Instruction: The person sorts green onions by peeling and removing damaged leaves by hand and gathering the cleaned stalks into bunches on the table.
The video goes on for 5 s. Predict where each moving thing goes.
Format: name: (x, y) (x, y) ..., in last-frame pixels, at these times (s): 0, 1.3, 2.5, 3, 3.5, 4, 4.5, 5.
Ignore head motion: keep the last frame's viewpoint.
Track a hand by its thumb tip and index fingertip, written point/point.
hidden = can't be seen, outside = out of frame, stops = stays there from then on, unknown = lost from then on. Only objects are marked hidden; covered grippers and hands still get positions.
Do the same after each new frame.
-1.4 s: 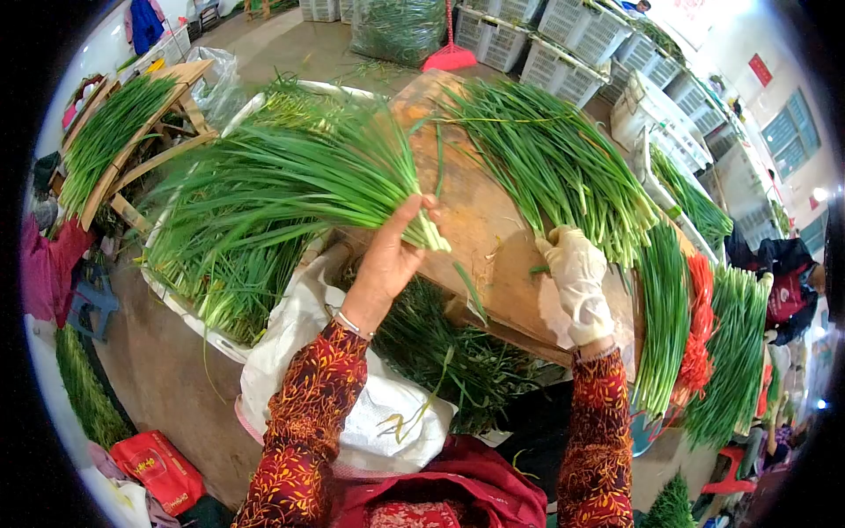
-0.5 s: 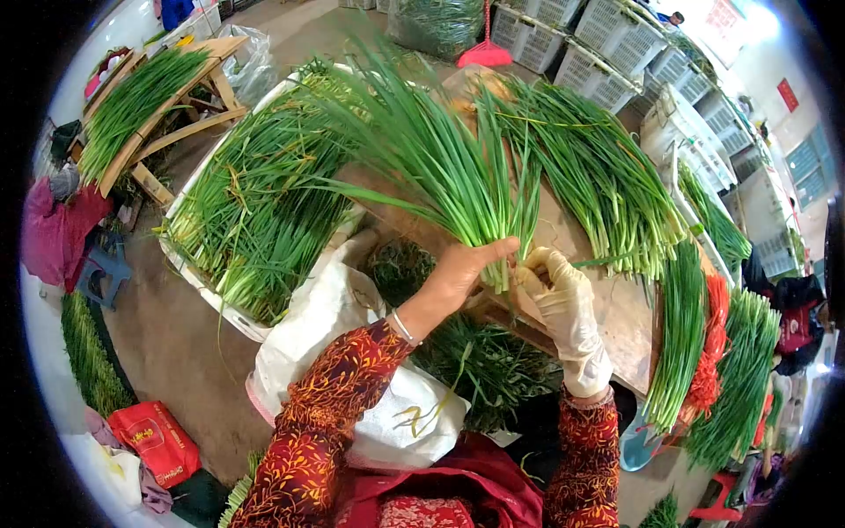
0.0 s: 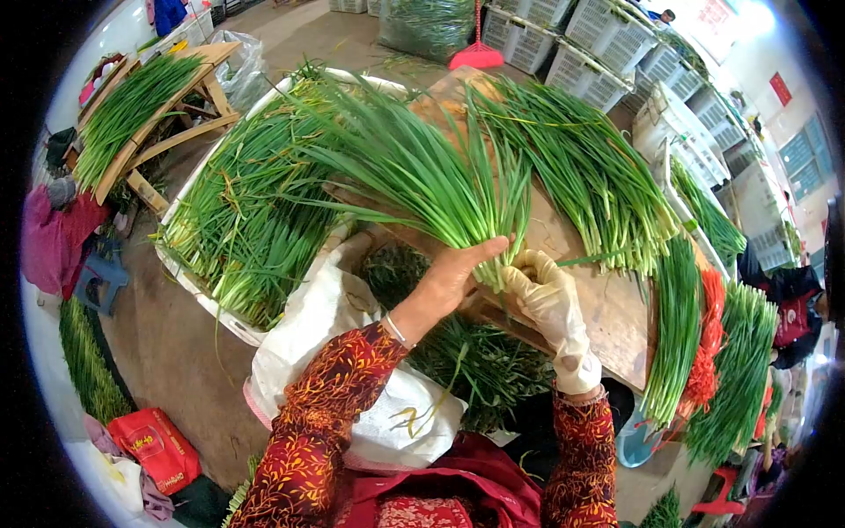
large bunch of green onions: (433, 178) (417, 172) (413, 167) (420, 170) (419, 167) (422, 168) (389, 167) (403, 160)
left hand: (501, 241)/(507, 238) (502, 244)/(506, 236) (483, 216)/(494, 216) (506, 242)/(509, 236) (500, 234)/(504, 231) (504, 236)/(507, 232) (480, 219)/(477, 208) (484, 223)/(485, 217)
right hand: (509, 271)/(512, 272) (531, 237)/(536, 238) (581, 246)/(593, 247) (551, 269)/(552, 274) (544, 260)/(544, 262) (522, 252)/(523, 248) (532, 321)/(538, 317) (529, 254)/(517, 262)

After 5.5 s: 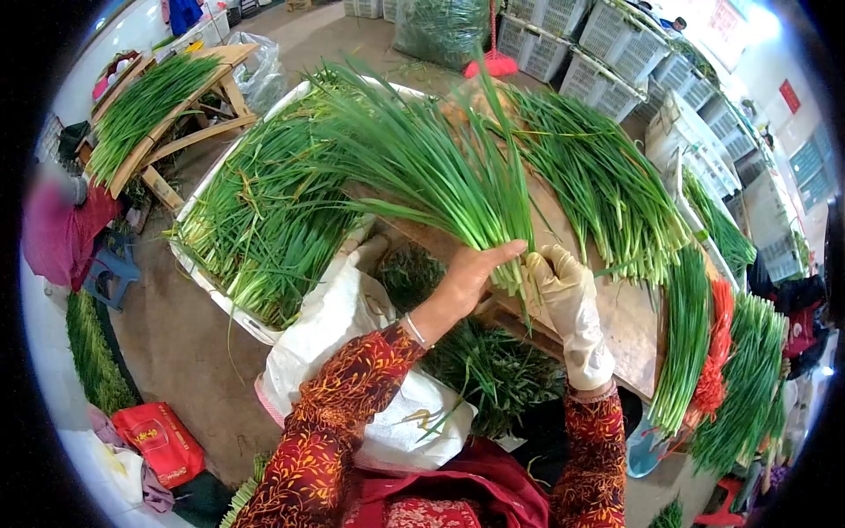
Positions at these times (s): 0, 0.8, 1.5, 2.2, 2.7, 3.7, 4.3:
large bunch of green onions: (442, 174) (501, 252) (532, 278) (492, 270) (505, 297) (638, 303) (766, 351)
left hand: (518, 247)/(519, 238) (586, 321)/(586, 300) (605, 343)/(604, 323) (584, 307)/(584, 299) (600, 367)/(601, 347) (651, 410)/(647, 399) (743, 419)/(738, 414)
right hand: (535, 257)/(537, 257) (608, 333)/(605, 322) (643, 342)/(629, 312) (624, 386)/(610, 385) (627, 337)/(603, 313) (712, 441)/(698, 458) (603, 491)/(594, 480)

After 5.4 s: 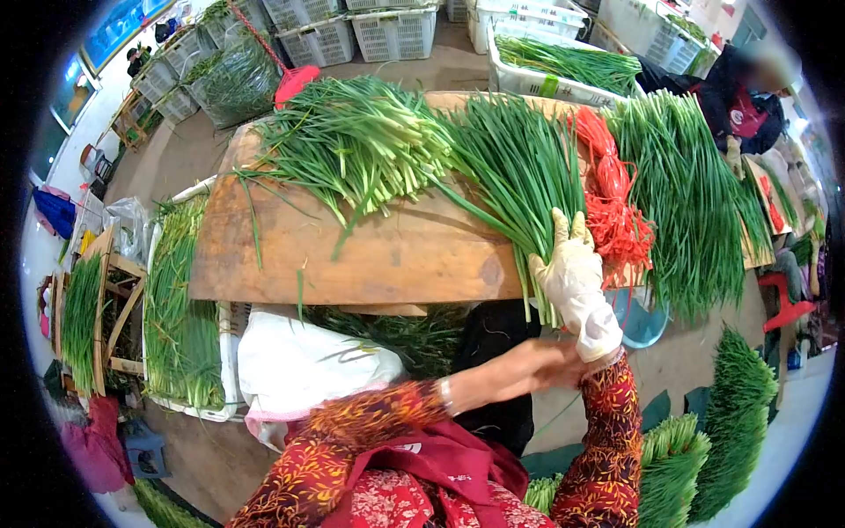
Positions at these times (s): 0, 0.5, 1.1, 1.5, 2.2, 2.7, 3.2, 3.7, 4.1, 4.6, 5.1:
large bunch of green onions: (522, 178) (547, 176) hidden hidden hidden hidden hidden hidden hidden hidden hidden
small bunch of green onions: hidden hidden hidden hidden hidden hidden hidden hidden hidden (275, 246) (245, 252)
neat stack of cleaned green onions: hidden (546, 189) (538, 214) (544, 206) (535, 211) (532, 207) (530, 203) (521, 191) (514, 198) stops
left hand: (568, 351)/(584, 350) (539, 197)/(517, 178) (507, 203)/(492, 189) (530, 204)/(500, 179) (501, 234)/(484, 203) (585, 253)/(606, 240) (579, 260)/(579, 257) (498, 265)/(508, 245) (313, 282)/(321, 271) (297, 270)/(312, 255) (263, 265)/(274, 257)
right hand: (536, 263)/(561, 209) (533, 255)/(565, 210) (608, 290)/(607, 274) (563, 272)/(578, 252) (497, 327)/(495, 315) (543, 336)/(544, 314) (555, 391)/(561, 392) (495, 328)/(485, 318) (330, 228)/(341, 219) (311, 290)/(322, 291) (349, 408)/(355, 395)

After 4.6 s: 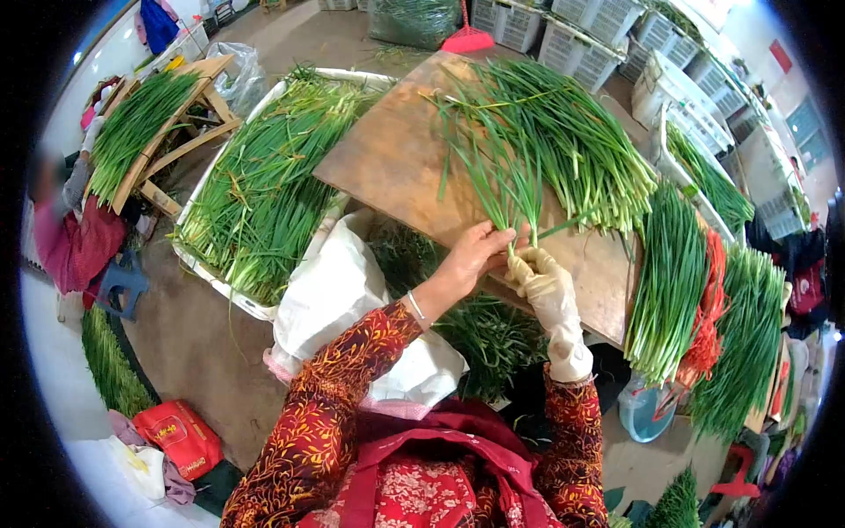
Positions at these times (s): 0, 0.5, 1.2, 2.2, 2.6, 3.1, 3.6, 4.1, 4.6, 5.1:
small bunch of green onions: (494, 195) (449, 177) (500, 203) (478, 187) (473, 184) (449, 170) (310, 140) (446, 158) (467, 180) (431, 176)
left hand: (511, 233)/(522, 227) (466, 204)/(476, 202) (516, 241)/(513, 244) (507, 234)/(512, 233) (486, 222)/(498, 223) (466, 200)/(476, 204) (361, 155)/(374, 152) (475, 189)/(483, 190) (502, 213)/(502, 216) (452, 193)/(462, 200)
right hand: (513, 260)/(514, 265) (473, 385)/(475, 373) (526, 258)/(525, 260) (544, 250)/(537, 246) (559, 244)/(537, 246) (530, 299)/(507, 301) (466, 376)/(469, 353) (632, 173)/(640, 175) (512, 239)/(512, 242) (462, 312)/(464, 305)

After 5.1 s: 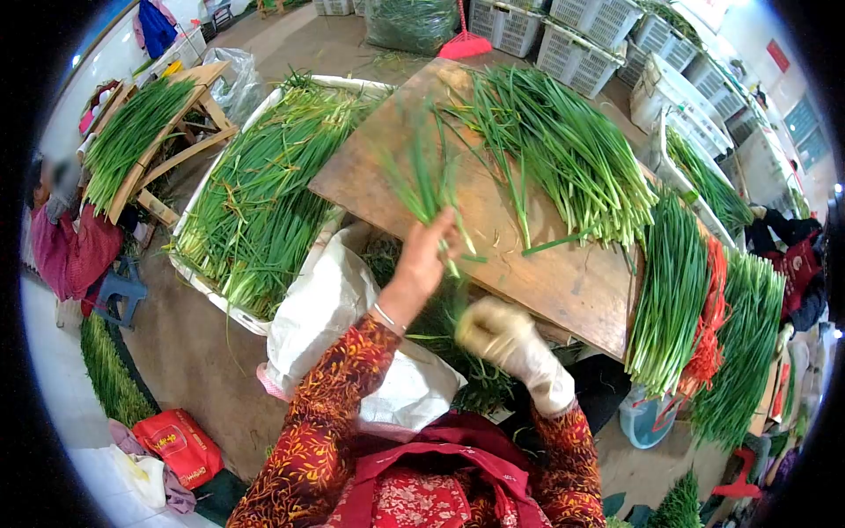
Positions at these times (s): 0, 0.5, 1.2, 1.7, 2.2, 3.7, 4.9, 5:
small bunch of green onions: (429, 191) (440, 189) (465, 196) (455, 212) (439, 200) (302, 164) (438, 206) (439, 210)
left hand: (450, 209)/(461, 216) (455, 210)/(469, 221) (493, 248)/(490, 252) (479, 253)/(475, 257) (466, 244)/(475, 253) (375, 204)/(392, 204) (477, 246)/(488, 248) (478, 246)/(489, 248)
right hand: (461, 332)/(464, 324) (532, 230)/(536, 236) (511, 278)/(502, 278) (497, 285)/(506, 278) (521, 274)/(514, 272) (446, 222)/(455, 224) (597, 205)/(607, 208) (587, 204)/(597, 222)

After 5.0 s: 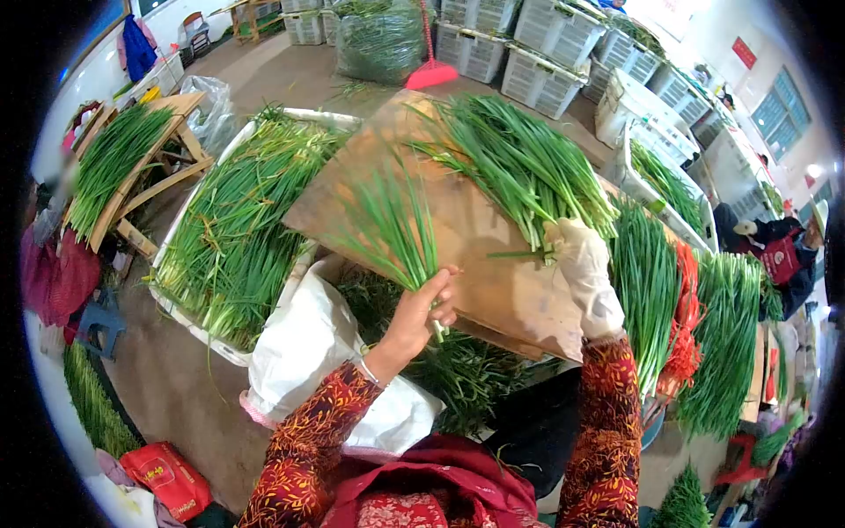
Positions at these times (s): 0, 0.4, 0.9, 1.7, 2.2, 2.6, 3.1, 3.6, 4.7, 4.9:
small bunch of green onions: (405, 240) (410, 239) (404, 238) (402, 217) (402, 217) (400, 213) (398, 219) (399, 215) (353, 182) (390, 208)
left hand: (444, 273)/(454, 273) (447, 273)/(466, 269) (443, 273)/(459, 274) (445, 243)/(453, 245) (443, 252)/(455, 252) (451, 261)/(455, 259) (447, 262)/(451, 256) (449, 262)/(448, 258) (411, 220)/(420, 215) (435, 240)/(444, 236)
right hand: (548, 224)/(559, 240) (468, 289)/(463, 324) (456, 304)/(460, 341) (469, 257)/(471, 263) (459, 276)/(452, 286) (469, 249)/(468, 246) (473, 255)/(474, 246) (474, 252)/(475, 246) (552, 227)/(566, 214) (551, 226)/(560, 225)

